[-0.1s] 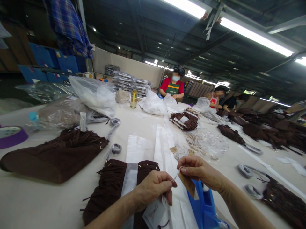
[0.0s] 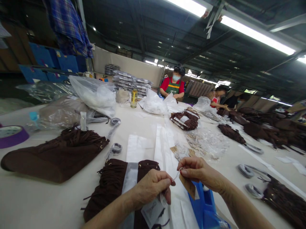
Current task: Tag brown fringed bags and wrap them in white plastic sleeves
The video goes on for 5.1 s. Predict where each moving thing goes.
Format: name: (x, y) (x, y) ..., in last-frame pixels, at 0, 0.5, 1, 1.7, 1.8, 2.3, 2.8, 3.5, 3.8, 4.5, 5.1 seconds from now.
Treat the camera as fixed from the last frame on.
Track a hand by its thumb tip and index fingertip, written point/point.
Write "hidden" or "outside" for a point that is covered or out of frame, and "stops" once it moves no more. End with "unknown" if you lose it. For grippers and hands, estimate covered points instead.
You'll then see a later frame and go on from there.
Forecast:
kraft and white hang tags on string: (186, 184) (184, 196) (186, 204) (184, 213) (181, 218) (172, 219) (165, 224) (160, 218) (159, 218) (147, 210) (145, 210)
left hand: (174, 180)/(175, 188) (160, 164)/(165, 164) (165, 172)/(164, 182) (153, 165)/(152, 174) (152, 162)/(148, 171) (155, 161)/(151, 169) (157, 163)/(152, 172) (158, 163)/(153, 170) (155, 161)/(151, 169) (158, 163)/(154, 170) (150, 152)/(146, 161)
right hand: (181, 174)/(179, 173) (181, 194)/(177, 180) (184, 201)/(178, 187) (182, 213)/(171, 188) (179, 217)/(165, 186) (172, 224)/(159, 193) outside/(148, 201) outside/(149, 212) outside/(143, 210) outside/(131, 222) (141, 222)/(135, 223)

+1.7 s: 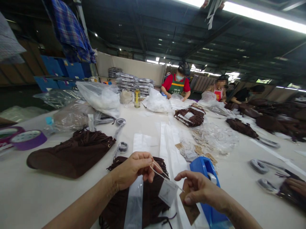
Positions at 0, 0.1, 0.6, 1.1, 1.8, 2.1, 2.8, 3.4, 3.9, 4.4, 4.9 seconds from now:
kraft and white hang tags on string: (188, 205) (185, 209) (176, 210) (169, 213) (164, 208) (163, 208) (151, 200) (150, 200) (144, 204) (128, 188) hidden
brown fringed bag with plastic band: (136, 197) (136, 197) (136, 197) (136, 197) (136, 197) (136, 197) (136, 197) (136, 197) (136, 197) (136, 197) (139, 182)
left hand: (156, 159)/(155, 168) (155, 157)/(151, 165) (157, 156)/(154, 164) (160, 158)/(155, 166) (160, 157)/(156, 165) (158, 156)/(154, 163) (160, 158)/(157, 164) (151, 147)/(149, 156) (155, 173)/(153, 184) (128, 183)/(128, 189) (112, 156)/(114, 158)
right hand: (186, 205)/(175, 182) (183, 209)/(170, 180) (176, 214)/(164, 186) outside/(153, 194) outside/(154, 204) (162, 219)/(148, 202) (147, 218)/(137, 211) (147, 212)/(142, 213) (144, 211)/(144, 193) unknown

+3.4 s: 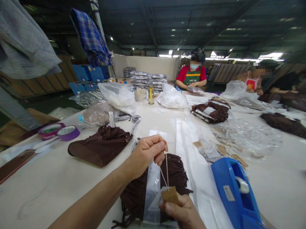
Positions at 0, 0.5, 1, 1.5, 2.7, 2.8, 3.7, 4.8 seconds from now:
kraft and white hang tags on string: (169, 198) (162, 201) (146, 182) hidden hidden hidden hidden (147, 160)
brown fringed bag with plastic band: (154, 189) (154, 189) (154, 189) (142, 165) (140, 167) (140, 168) (141, 171) (144, 171)
left hand: (169, 143)/(166, 153) (174, 171)/(172, 183) (146, 177)/(146, 183) (130, 150)/(132, 152) (132, 150)/(130, 148) (133, 150)/(130, 147) (129, 157)/(133, 158) (128, 158)/(131, 160)
right hand: (166, 209)/(161, 209) (162, 207)/(162, 189) unknown

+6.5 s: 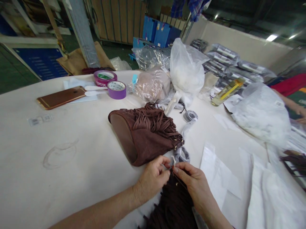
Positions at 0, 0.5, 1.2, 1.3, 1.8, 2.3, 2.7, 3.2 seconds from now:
kraft and white hang tags on string: (198, 218) (196, 215) (196, 198) (197, 203) (182, 214) (170, 193) (137, 166) (125, 183)
brown fringed bag with plastic band: (178, 209) (178, 209) (178, 209) (178, 209) (178, 209) (178, 209) (191, 221) (190, 219)
left hand: (169, 172)/(171, 166) (175, 170)/(173, 174) (172, 173)/(172, 171) (173, 175)/(173, 172) (174, 192)/(176, 182) (176, 222)/(179, 219) (129, 171)/(141, 173) (175, 170)/(171, 168)
right hand: (173, 168)/(173, 172) (174, 167)/(174, 168) (188, 196)/(185, 187) (190, 202)/(188, 190) (185, 203)/(185, 204) (171, 199)/(170, 200) (180, 196)/(178, 189) (203, 201)/(195, 192)

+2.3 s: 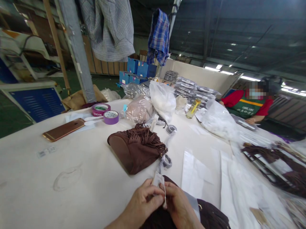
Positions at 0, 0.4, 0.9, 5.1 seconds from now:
kraft and white hang tags on string: (158, 183) (133, 171) (127, 196) (127, 196)
left hand: (163, 196)/(166, 198) (129, 174)/(138, 174) (162, 168)/(159, 169) unknown
right hand: (159, 185)/(160, 189) (166, 185)/(166, 184) (183, 187)/(179, 184) unknown

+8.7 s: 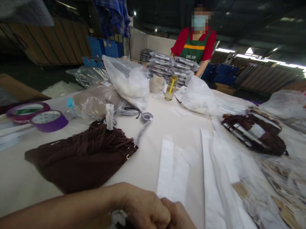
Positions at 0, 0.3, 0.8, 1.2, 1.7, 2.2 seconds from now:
left hand: outside outside/(155, 222) outside outside (153, 208)/(161, 203) outside/(164, 219)
right hand: (155, 219)/(154, 218) (162, 207)/(154, 210) (157, 217)/(153, 217) (163, 215)/(154, 211) outside/(172, 221) outside

